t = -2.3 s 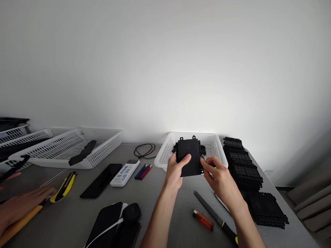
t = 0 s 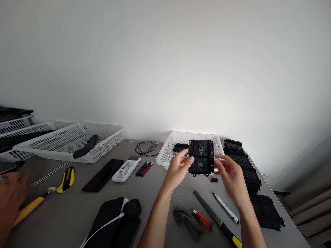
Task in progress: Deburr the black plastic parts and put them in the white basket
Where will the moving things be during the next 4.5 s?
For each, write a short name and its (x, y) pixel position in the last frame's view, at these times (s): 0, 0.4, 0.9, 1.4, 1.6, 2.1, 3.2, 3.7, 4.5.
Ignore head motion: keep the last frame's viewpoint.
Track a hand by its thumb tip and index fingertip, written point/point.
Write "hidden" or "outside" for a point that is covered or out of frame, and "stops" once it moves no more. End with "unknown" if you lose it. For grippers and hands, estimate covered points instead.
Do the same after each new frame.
black plastic part: (201, 157) (199, 155) (200, 154) (200, 154) (200, 154) (202, 156) (203, 159) (203, 160) (208, 165)
white marker pen: (226, 207) (226, 207) (217, 203) (261, 173) (262, 176) (238, 157) (237, 163) (229, 168) (233, 166)
left hand: (194, 158)/(190, 149) (192, 156)/(188, 148) (192, 155)/(187, 147) (192, 155)/(186, 147) (192, 155)/(186, 147) (196, 156)/(189, 148) (197, 157)/(190, 150) (198, 157)/(191, 150) (203, 164)/(198, 153)
right hand: (216, 163)/(213, 159) (221, 194)/(219, 195) (224, 201)/(222, 202) (255, 165)/(255, 157) (248, 166)/(248, 156) (210, 166)/(209, 170) (216, 167)/(214, 163) (211, 167)/(208, 165) (220, 163)/(216, 155)

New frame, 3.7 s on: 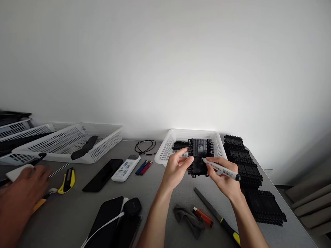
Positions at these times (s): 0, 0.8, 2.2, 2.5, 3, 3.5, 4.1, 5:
black plastic part: (200, 157) (205, 162) (212, 175) (215, 193) (185, 146) (180, 157) (180, 160) (177, 169)
white marker pen: (222, 169) (228, 167) (221, 200) (225, 206) stops
left hand: (194, 155)/(188, 147) (200, 162)/(195, 150) (205, 168)/(203, 157) (213, 181)/(215, 173) (179, 144)/(176, 142) (178, 152)/(175, 150) (190, 151)/(197, 152) unknown
right hand: (208, 165)/(205, 163) (217, 161)/(213, 152) (227, 205)/(217, 197) (226, 177)/(221, 171) (193, 142)/(193, 144) (184, 154)/(187, 154) (193, 150)/(193, 152) unknown

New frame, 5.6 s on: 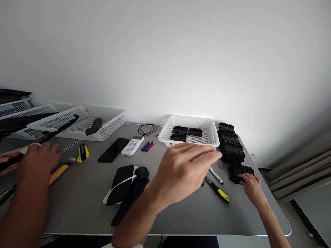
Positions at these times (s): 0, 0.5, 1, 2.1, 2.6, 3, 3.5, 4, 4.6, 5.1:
black plastic part: (242, 172) (232, 151) (200, 137) (194, 139) (195, 140) (196, 139) (201, 137) (207, 140) (210, 142) (210, 142)
orange lighter: (195, 178) (195, 178) (195, 178) (197, 183) (197, 172) (198, 158) (203, 154) (198, 152) stops
left hand: (209, 156)/(224, 159) (199, 151)/(201, 141) (189, 140)/(188, 132) (183, 139)/(180, 129) (185, 140)/(182, 129) (186, 139)/(184, 129) (191, 139)/(189, 130) (197, 142)/(199, 133) (192, 146)/(201, 135) (193, 145)/(201, 136)
right hand: (243, 181)/(238, 177) (230, 165)/(224, 160) (199, 150)/(190, 146) (195, 183)/(191, 174) (197, 172)/(196, 169) (199, 161)/(199, 165) (204, 145)/(199, 156) (200, 144)/(200, 154) stops

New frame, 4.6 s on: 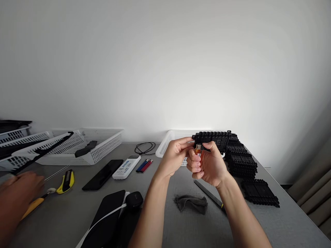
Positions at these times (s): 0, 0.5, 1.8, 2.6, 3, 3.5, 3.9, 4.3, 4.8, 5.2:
black plastic part: (212, 141) (213, 141) (199, 139) (201, 136) (203, 133) (205, 144) (201, 141) (204, 138) stops
orange lighter: (198, 154) (199, 152) (217, 143) (221, 140) (227, 139) (226, 138) (222, 138) (206, 152) (207, 152) (210, 149)
left hand: (193, 151)/(202, 138) (194, 149)/(202, 138) (186, 144)/(184, 134) (192, 140)/(189, 132) (192, 143)/(187, 130) (197, 147)/(196, 138) (194, 146)/(195, 139) (195, 148)/(199, 140) stops
right hand: (201, 145)/(201, 160) (201, 146)/(202, 157) (221, 139)/(221, 147) (211, 138)/(217, 146) (213, 135)/(222, 138) (213, 135)/(221, 141) (220, 135)/(219, 143) (205, 142)/(206, 152) (207, 144)/(208, 152) (212, 139)/(212, 148)

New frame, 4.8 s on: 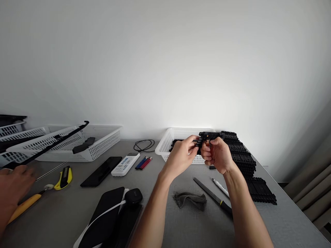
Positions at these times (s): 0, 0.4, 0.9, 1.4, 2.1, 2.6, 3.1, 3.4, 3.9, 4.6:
black plastic part: (208, 138) (207, 136) (207, 136) (197, 129) (203, 137) (208, 136) (210, 139) (209, 137) (203, 137) (208, 137)
orange lighter: (211, 149) (214, 147) (210, 147) (221, 137) (234, 135) (201, 154) (200, 152) (202, 149) (216, 143) (204, 148)
left hand: (200, 148)/(204, 140) (198, 146)/(203, 138) (198, 147)/(203, 139) (195, 139)/(190, 132) (194, 141)/(190, 139) (194, 142)/(192, 140) (196, 143)/(195, 143) (195, 143)/(193, 142) (191, 141)/(187, 140) (195, 143)/(193, 141)
right hand: (210, 142)/(210, 149) (215, 137)/(214, 146) (208, 137)/(208, 148) (209, 137)/(216, 139) (222, 133)/(230, 138) (201, 144)/(201, 154) (203, 148)/(203, 156) (205, 145)/(204, 153) (219, 139)/(220, 147) (206, 144)/(206, 152)

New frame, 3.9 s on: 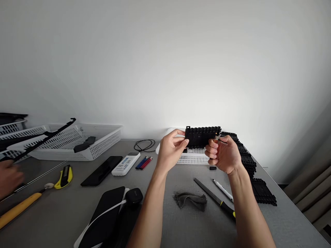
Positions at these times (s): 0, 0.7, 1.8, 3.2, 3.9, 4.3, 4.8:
orange lighter: (216, 143) (203, 148) (226, 135) (208, 150) (210, 147) (216, 146) (214, 142)
left hand: (190, 141)/(186, 140) (194, 143)/(192, 141) (195, 136)/(197, 141) (198, 145)/(202, 140) (196, 144)/(200, 139) (190, 139)/(191, 136) (191, 135)/(188, 132)
right hand: (219, 139)/(219, 147) (206, 144)/(206, 152) (211, 135)/(220, 139) (207, 143)/(207, 150) (209, 140)/(209, 147) (215, 134)/(215, 146) (208, 139)/(211, 139)

